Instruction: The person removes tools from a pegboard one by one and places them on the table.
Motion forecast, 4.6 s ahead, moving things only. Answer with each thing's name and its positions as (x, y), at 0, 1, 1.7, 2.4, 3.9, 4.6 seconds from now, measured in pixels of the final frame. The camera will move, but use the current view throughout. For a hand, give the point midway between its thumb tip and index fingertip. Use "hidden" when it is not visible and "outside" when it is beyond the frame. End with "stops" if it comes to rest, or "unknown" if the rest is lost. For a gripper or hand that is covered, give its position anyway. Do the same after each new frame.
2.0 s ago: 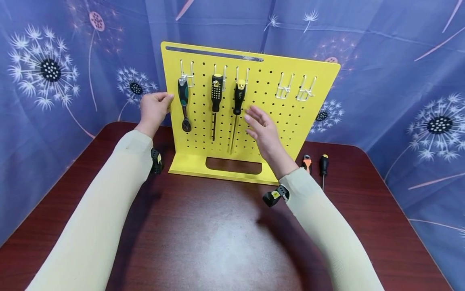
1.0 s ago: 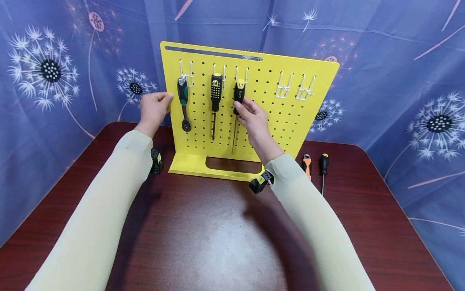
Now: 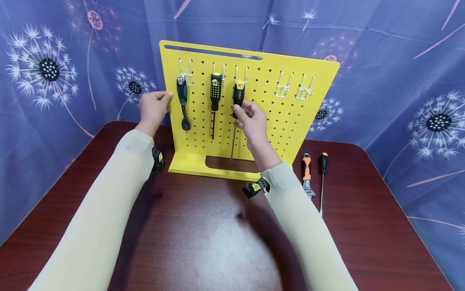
long black and yellow screwdriver: (235, 118) (236, 122) (236, 123) (253, 131) (312, 152) (330, 161)
right hand: (238, 104) (237, 108) (239, 108) (257, 116) (317, 136) (335, 144)

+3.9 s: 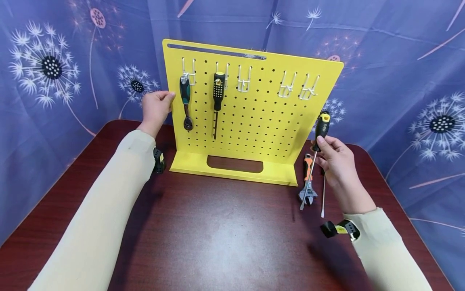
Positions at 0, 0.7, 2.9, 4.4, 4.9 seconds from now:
long black and yellow screwdriver: (315, 153) (333, 162) hidden hidden hidden
right hand: (321, 137) (338, 145) unknown

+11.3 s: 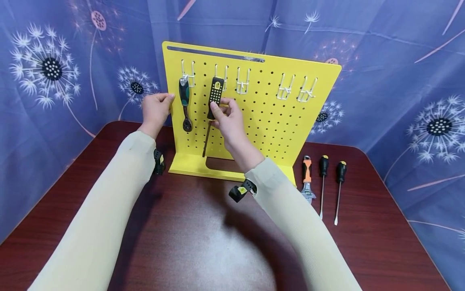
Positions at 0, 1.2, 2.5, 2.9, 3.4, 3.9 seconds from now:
screwdriver with yellow-dotted handle: (212, 113) (219, 122) (276, 150) (293, 156) (321, 165) (343, 170)
right hand: (215, 103) (221, 110) (281, 141) (298, 147) (325, 153) (346, 159)

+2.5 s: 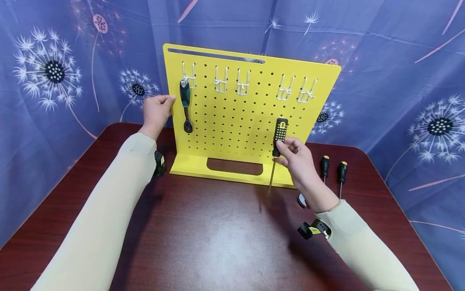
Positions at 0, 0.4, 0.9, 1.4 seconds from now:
screwdriver with yellow-dotted handle: (277, 150) (294, 157) (322, 166) (343, 170)
right hand: (281, 142) (299, 147) (326, 153) (347, 159)

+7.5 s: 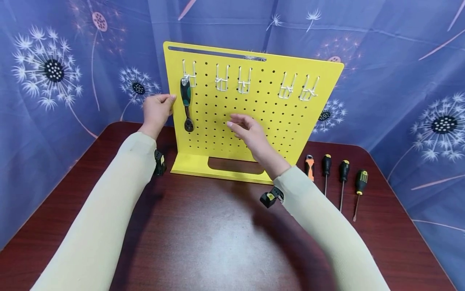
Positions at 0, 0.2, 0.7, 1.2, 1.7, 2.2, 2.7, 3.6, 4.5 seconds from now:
green-handled ratchet wrench: (187, 105) (187, 105) (187, 105) (187, 105) (186, 106) (186, 109) (186, 111) (184, 112) (194, 119)
right hand: (231, 120) (223, 116) (207, 107) (191, 102) (187, 103) (185, 106) (185, 107) (182, 109) (192, 114)

